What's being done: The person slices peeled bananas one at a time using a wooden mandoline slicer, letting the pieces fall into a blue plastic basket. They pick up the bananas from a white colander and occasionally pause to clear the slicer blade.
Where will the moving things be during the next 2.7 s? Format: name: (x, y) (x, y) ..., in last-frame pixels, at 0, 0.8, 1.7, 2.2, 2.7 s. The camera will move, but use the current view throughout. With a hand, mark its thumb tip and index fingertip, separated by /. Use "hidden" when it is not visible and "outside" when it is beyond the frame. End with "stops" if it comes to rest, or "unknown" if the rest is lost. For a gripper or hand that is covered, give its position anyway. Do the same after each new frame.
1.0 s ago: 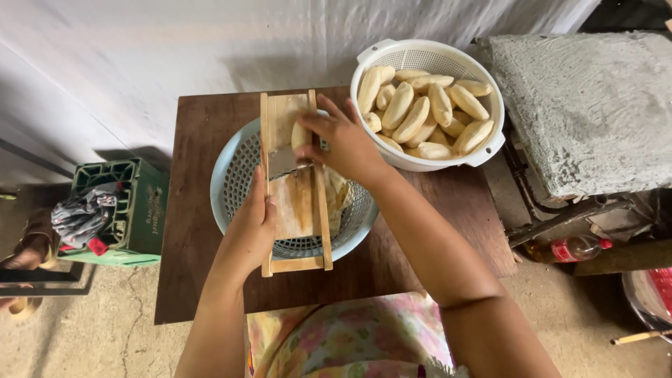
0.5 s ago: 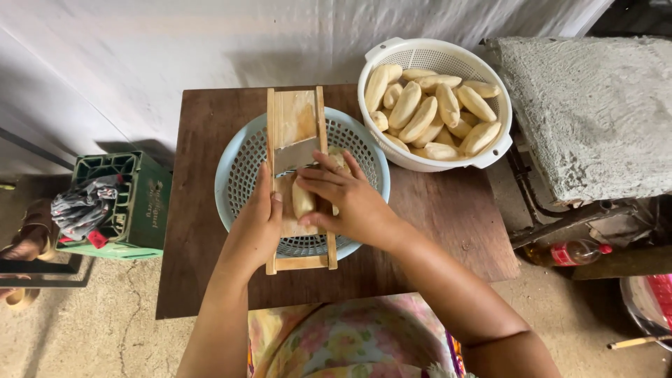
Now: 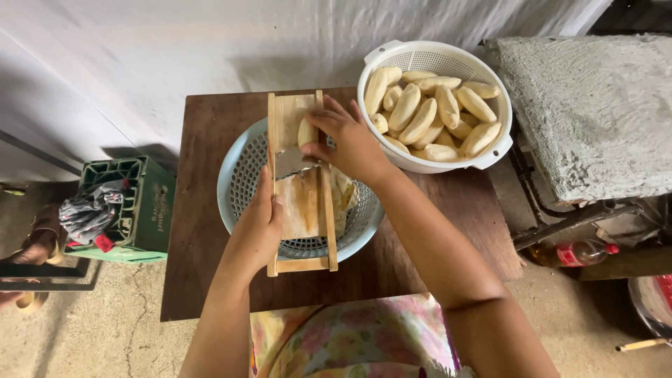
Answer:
peeled banana: (308, 133) (307, 160) (307, 190) (308, 174) (298, 160)
right hand: (302, 155)/(307, 117) (305, 179)/(304, 142) (307, 209)/(302, 171) (306, 190)/(300, 157) (298, 178)/(289, 143)

